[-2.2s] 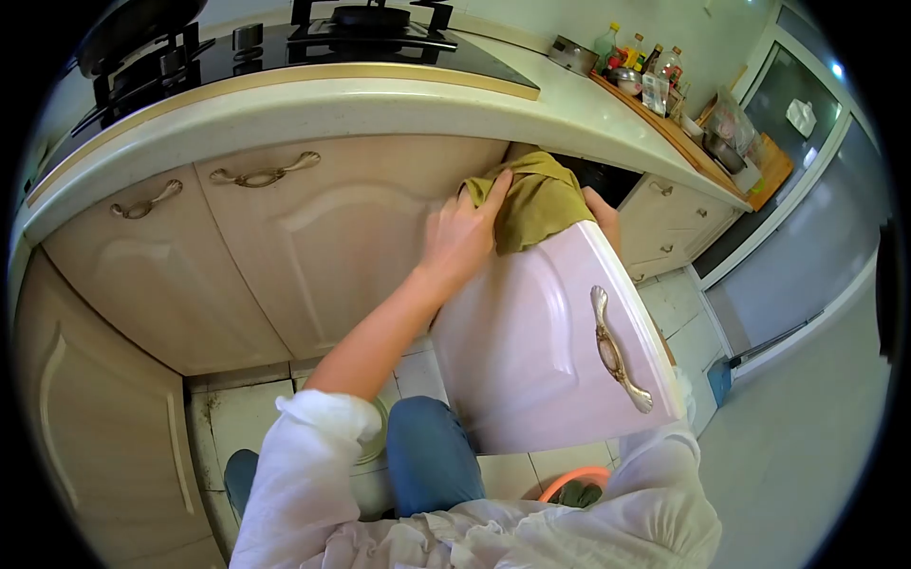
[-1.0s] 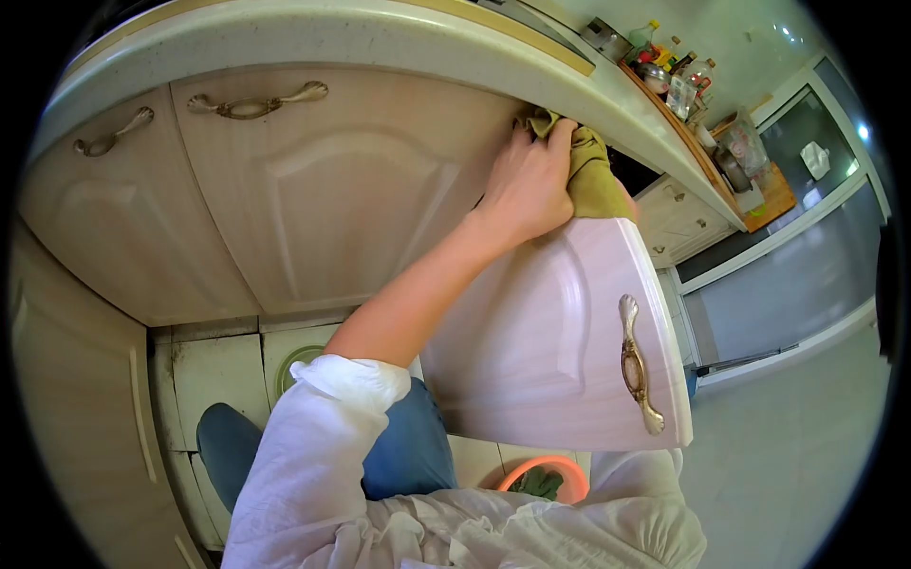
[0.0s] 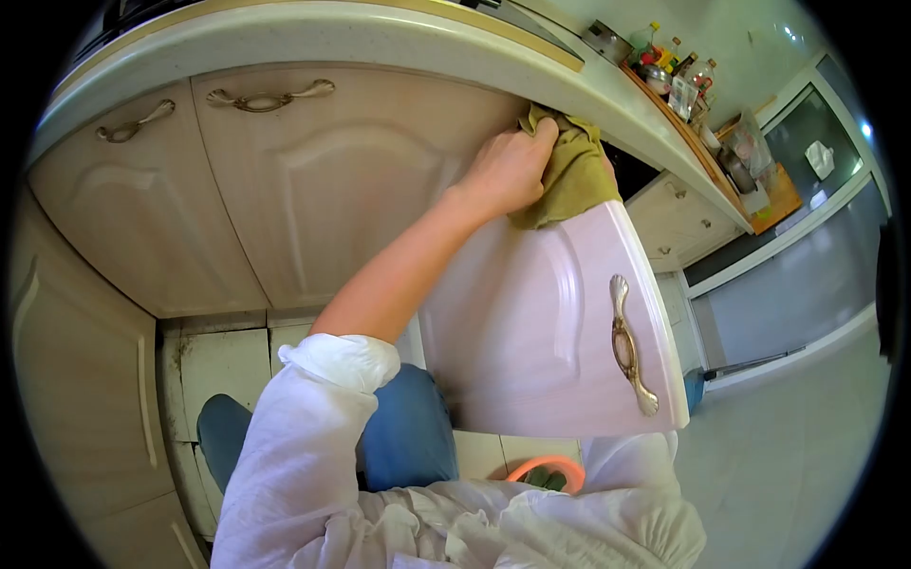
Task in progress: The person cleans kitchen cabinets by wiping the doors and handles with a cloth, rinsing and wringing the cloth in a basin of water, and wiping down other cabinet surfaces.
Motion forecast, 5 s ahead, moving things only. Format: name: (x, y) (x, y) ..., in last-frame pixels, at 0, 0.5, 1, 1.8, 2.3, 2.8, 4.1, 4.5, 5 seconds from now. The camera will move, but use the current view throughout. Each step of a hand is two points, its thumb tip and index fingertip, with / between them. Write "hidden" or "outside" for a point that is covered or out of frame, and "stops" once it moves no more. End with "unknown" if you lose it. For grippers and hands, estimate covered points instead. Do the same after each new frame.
olive-yellow cleaning cloth: (572, 174) (569, 185) (615, 257) (587, 223) (584, 218) (578, 210) (665, 334) (696, 286) (694, 300)
pale cabinet door with brass handle: (547, 310) (546, 311) (548, 315) (545, 317) (552, 317) (557, 318) (547, 273) (560, 264) (578, 253)
left hand: (524, 162)/(541, 144) (529, 168)/(544, 152) (566, 295)/(589, 279) (543, 168)/(542, 131) (545, 160)/(545, 133) (534, 161)/(546, 133) (631, 362)/(653, 352) (669, 317)/(693, 304) (676, 303)/(696, 292)
right hand: (577, 147)/(564, 131) (587, 144)/(568, 130) (619, 222)/(614, 195) (574, 161)/(575, 133) (566, 151)/(563, 128) (573, 163)/(568, 143) (692, 375)/(698, 337) (724, 295)/(716, 280) (698, 295)/(693, 281)

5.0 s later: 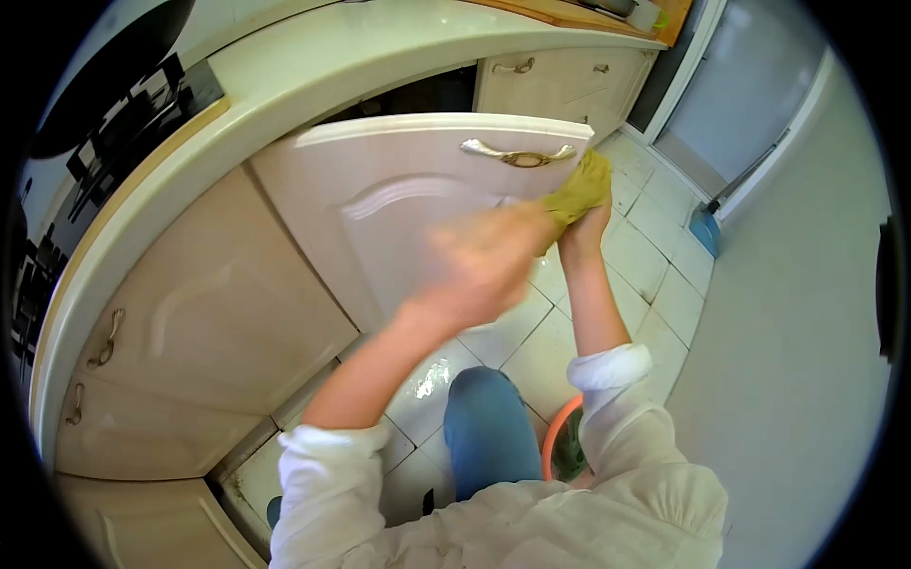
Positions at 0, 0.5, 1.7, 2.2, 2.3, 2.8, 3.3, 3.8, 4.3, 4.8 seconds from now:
olive-yellow cleaning cloth: (579, 191) (543, 147) (527, 142) (498, 160) (498, 159) (560, 181) (536, 165) (523, 162) (532, 186) (547, 178)
pale cabinet door with brass handle: (420, 228) (445, 190) (412, 219) (398, 209) (400, 208) (418, 210) (405, 226) (391, 230) (411, 237) (391, 226)
left hand: (522, 233)/(538, 202) (490, 136)/(482, 76) (454, 110)/(459, 74) (446, 106)/(457, 71) (446, 106)/(456, 71) (446, 110)/(456, 74) (445, 111)/(459, 76) (437, 109)/(450, 72) (447, 108)/(454, 69) (438, 120)/(447, 77)
right hand: (600, 169)/(583, 157) (572, 96)/(555, 88) (492, 143)/(539, 126) (468, 145)/(500, 117) (464, 150)/(492, 119) (571, 156)/(575, 127) (541, 114)/(520, 90) (496, 118)/(488, 93) (497, 135)/(471, 107) (553, 142)/(524, 122)

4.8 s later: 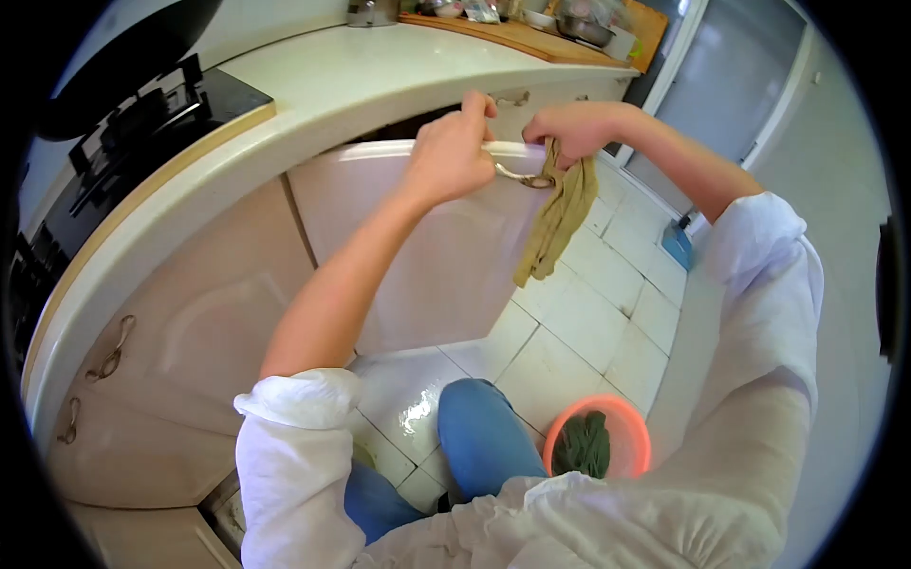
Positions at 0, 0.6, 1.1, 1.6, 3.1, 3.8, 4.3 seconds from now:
olive-yellow cleaning cloth: (561, 211) (543, 261) (515, 242) (523, 226) (554, 201) (503, 182) (509, 179)
pale cabinet door with brass handle: (427, 249) (447, 253) (449, 247) (458, 235) stops
left hand: (479, 157)/(488, 120) (476, 158)/(494, 128) (513, 158)/(513, 138) (549, 158)/(585, 146) (551, 140)/(544, 134) (527, 118)/(518, 113) (511, 125)/(501, 121)
right hand: (567, 180)/(542, 162) (574, 213)/(575, 208) (543, 182)/(543, 193) (542, 174)/(548, 187) (556, 182)/(559, 183) (505, 171)/(509, 173) (506, 172)/(511, 174)

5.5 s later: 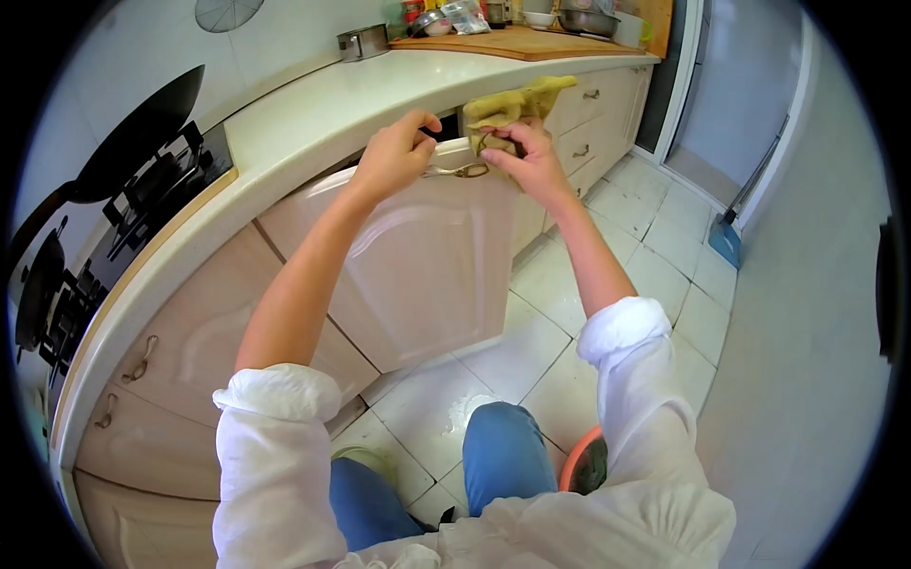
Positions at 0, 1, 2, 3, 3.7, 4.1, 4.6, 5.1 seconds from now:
olive-yellow cleaning cloth: (510, 111) (514, 205) (514, 369) (375, 199) (377, 167) (333, 196) (313, 199) (335, 295)
pale cabinet door with brass handle: (413, 259) (416, 267) (424, 263) (369, 243) stops
left hand: (433, 142)/(434, 132) (476, 160)/(492, 134) (496, 194)/(516, 170) (402, 238)/(397, 211) (378, 243)/(367, 204) (336, 276)/(334, 229) (323, 292)/(326, 244) (362, 352)/(344, 319)
right hand: (495, 151)/(498, 129) (537, 169)/(518, 172) (522, 340)/(516, 348) (401, 216)/(407, 193) (369, 197)/(369, 170) (286, 226)/(288, 188) (281, 231)/(287, 195) (326, 316)/(312, 298)

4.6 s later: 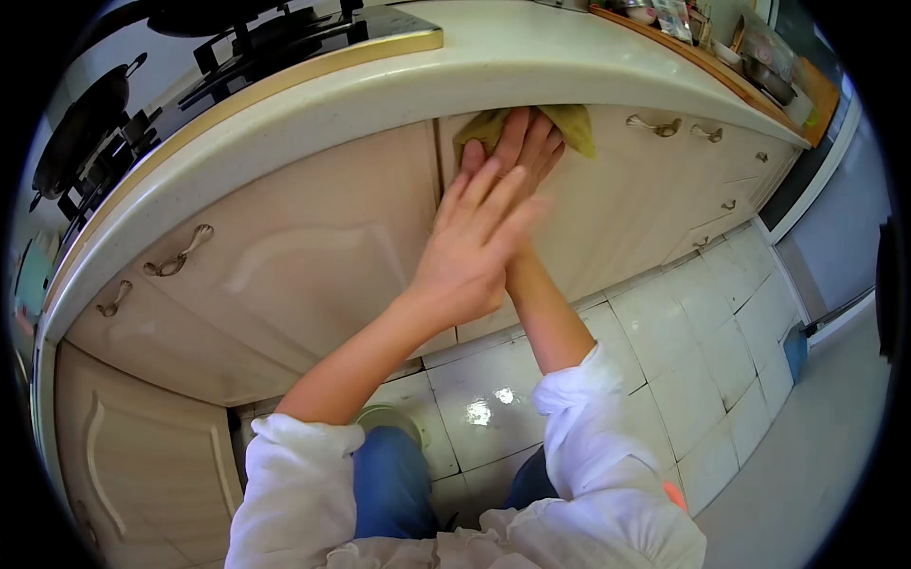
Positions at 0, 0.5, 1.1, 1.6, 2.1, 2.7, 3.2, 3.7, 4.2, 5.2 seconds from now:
olive-yellow cleaning cloth: (524, 131) (477, 255) (471, 289) (471, 379) (537, 150) (601, 169) (566, 209) (554, 289) (633, 194) (626, 186)
left hand: (490, 257)/(538, 202) (481, 335)/(485, 293) (459, 354)/(467, 314) (456, 384)/(474, 348) (497, 247)/(532, 194) (556, 248)/(580, 201) (560, 295)/(561, 247) (555, 330)/(565, 286) (608, 269)/(622, 225) (621, 239)/(639, 203)
right hand: (458, 152)/(490, 109) (454, 275)/(447, 249) (446, 314)/(445, 288) (482, 347)/(487, 341) (485, 182)/(511, 139) (539, 171)/(586, 155) (520, 229)/(553, 193) (558, 268)/(591, 265) (603, 205)/(638, 195) (607, 192)/(636, 168)

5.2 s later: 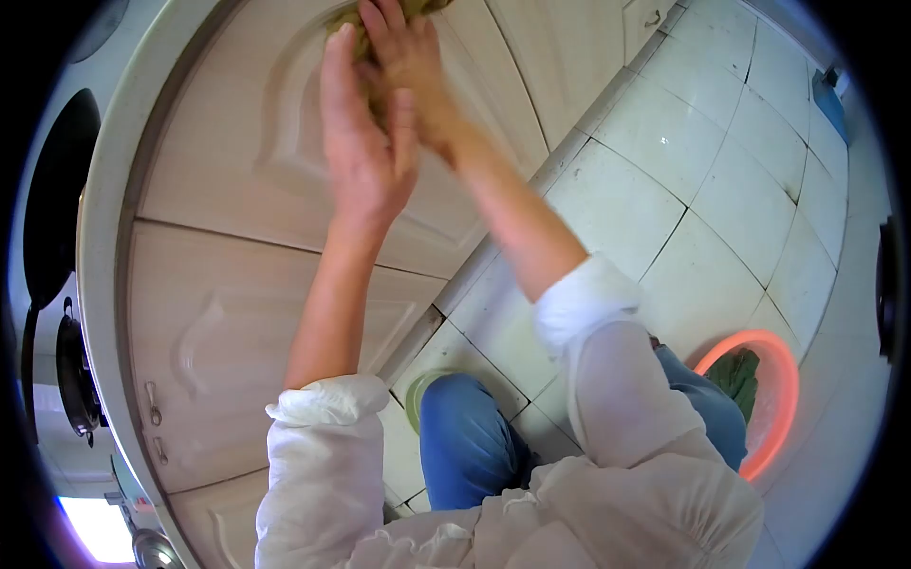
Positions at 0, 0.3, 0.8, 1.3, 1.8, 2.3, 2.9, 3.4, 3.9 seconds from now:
olive-yellow cleaning cloth: (373, 31) (456, 119) (512, 182) (490, 96) (487, 68) (532, 128) (473, 228) (521, 174) (511, 189)
left hand: (405, 97)/(354, 45) (480, 185)/(465, 133) (531, 218)/(525, 182) (513, 168)/(491, 121) (447, 42)/(463, 18) (534, 153)/(548, 119) (495, 261)/(492, 224) (507, 241)/(501, 201) (504, 233)/(483, 217)
right hand: (357, 61)/(362, 4) (408, 153)/(424, 115) (500, 192)/(506, 188) (513, 87)/(511, 80) (512, 49)/(530, 42) (506, 126)/(540, 119) (478, 209)/(509, 200) (491, 188)/(517, 174) (486, 209)/(505, 186)

